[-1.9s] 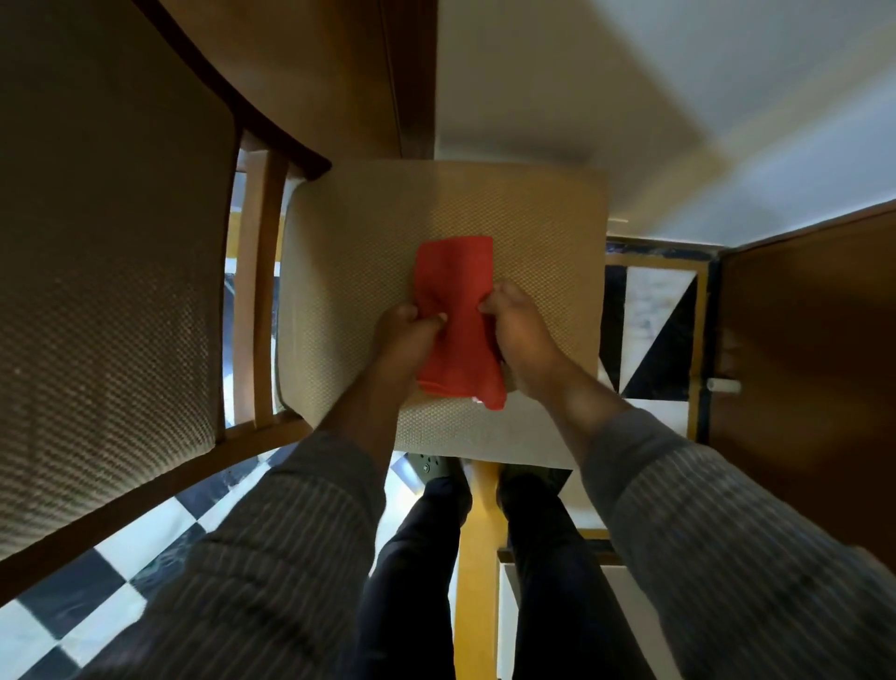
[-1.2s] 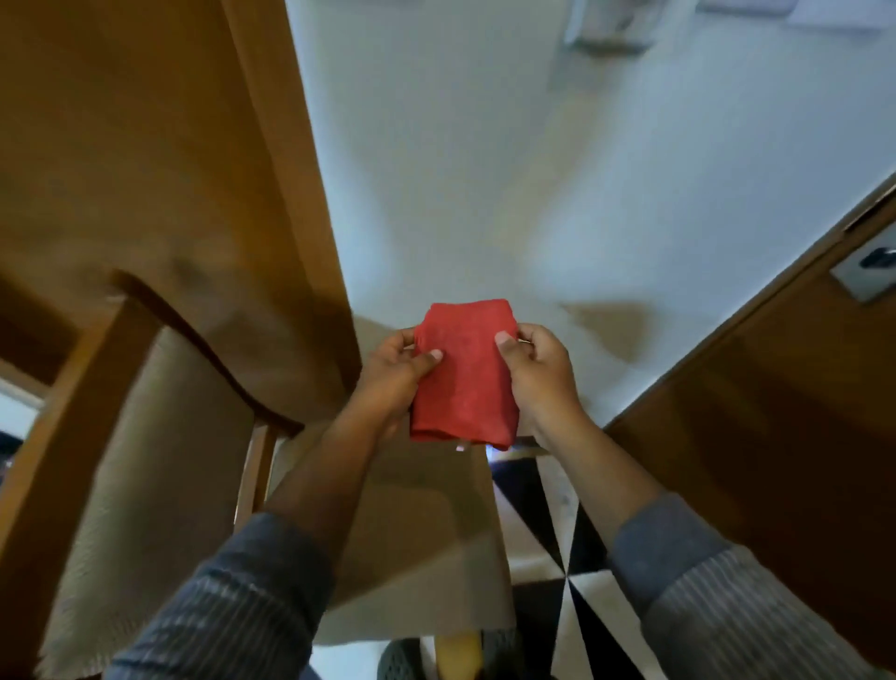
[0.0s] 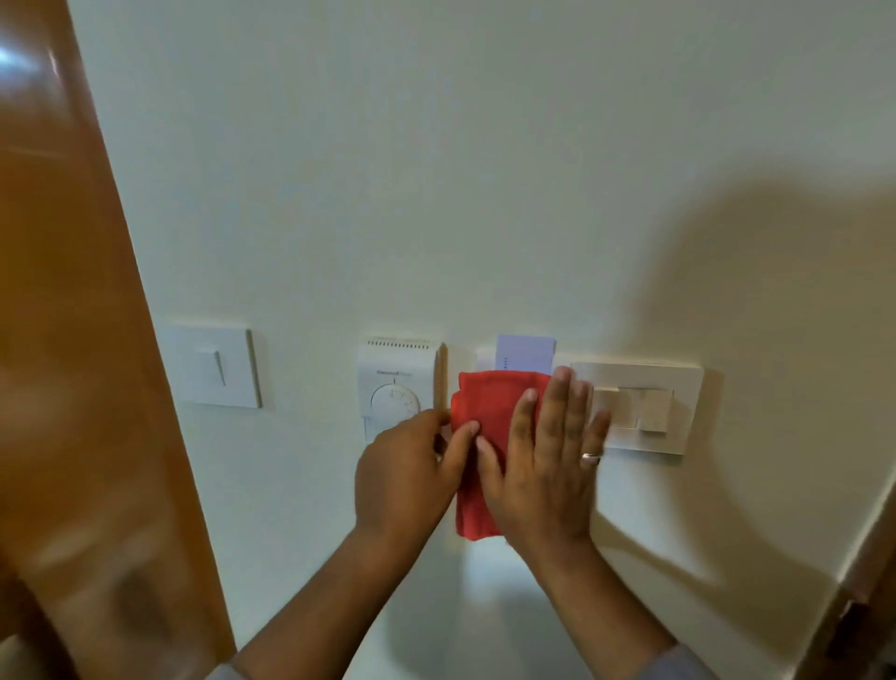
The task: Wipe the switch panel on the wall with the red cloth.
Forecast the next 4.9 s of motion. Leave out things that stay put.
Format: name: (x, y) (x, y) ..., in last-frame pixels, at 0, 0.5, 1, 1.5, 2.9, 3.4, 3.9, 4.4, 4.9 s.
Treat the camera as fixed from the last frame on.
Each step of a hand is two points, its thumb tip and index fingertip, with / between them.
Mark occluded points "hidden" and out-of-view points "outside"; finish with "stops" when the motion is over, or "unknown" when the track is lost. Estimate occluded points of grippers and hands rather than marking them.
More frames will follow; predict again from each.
red cloth: (498, 435) (505, 428) (510, 434) (521, 441) (548, 435) (547, 427) (542, 436) (527, 421) (541, 438)
left hand: (472, 418)/(460, 433) (451, 238)/(387, 150) (453, 238)/(385, 154) (456, 236)/(386, 154) (468, 243)/(390, 152) stops
right hand: (492, 425)/(537, 385) (464, 412)/(501, 358) (454, 429)/(476, 367) (467, 445)/(476, 384) (497, 446)/(488, 387) (494, 432)/(509, 361) (486, 443)/(513, 373) (470, 433)/(492, 357) (490, 466)/(475, 398)

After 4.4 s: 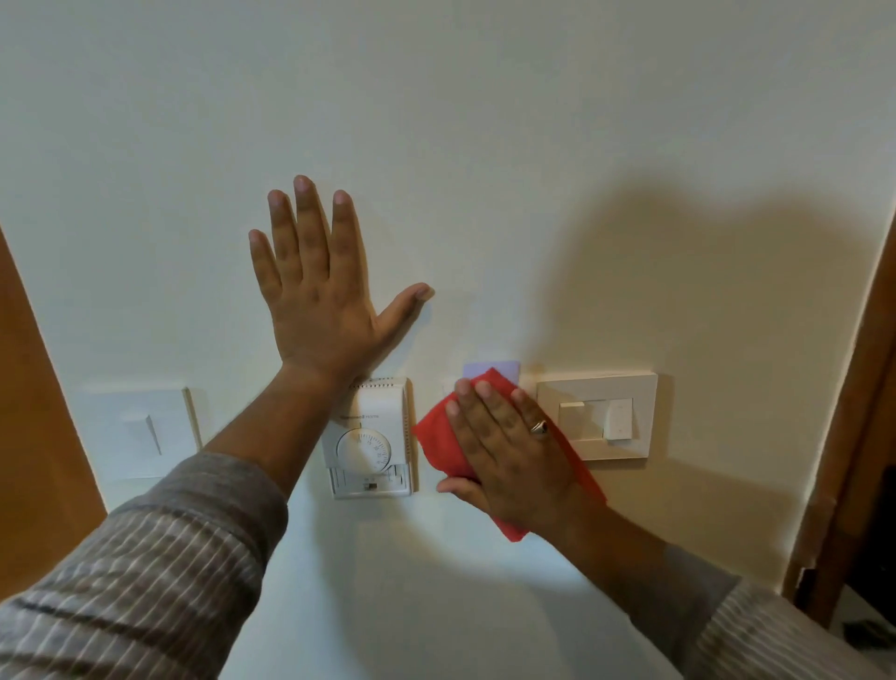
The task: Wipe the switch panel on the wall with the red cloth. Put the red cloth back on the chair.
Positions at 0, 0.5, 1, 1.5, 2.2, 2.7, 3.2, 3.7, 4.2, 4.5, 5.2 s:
red cloth: (497, 451) (513, 466) (527, 470) (517, 463) (510, 480) (507, 468) (488, 472) (317, 639) outside outside outside
left hand: (420, 279)/(330, 193) (417, 279)/(328, 192) (417, 281)/(327, 195) (417, 280)/(326, 194) (418, 284)/(327, 194) (416, 285)/(329, 197) (414, 286)/(332, 200) (264, 578)/(301, 540) outside outside outside
right hand: (440, 471)/(455, 390) (464, 503)/(443, 435) (486, 502)/(457, 441) (466, 478)/(479, 404) (466, 489)/(455, 440) (459, 475)/(454, 420) (495, 425)/(536, 393) (334, 527)/(363, 499) outside outside outside

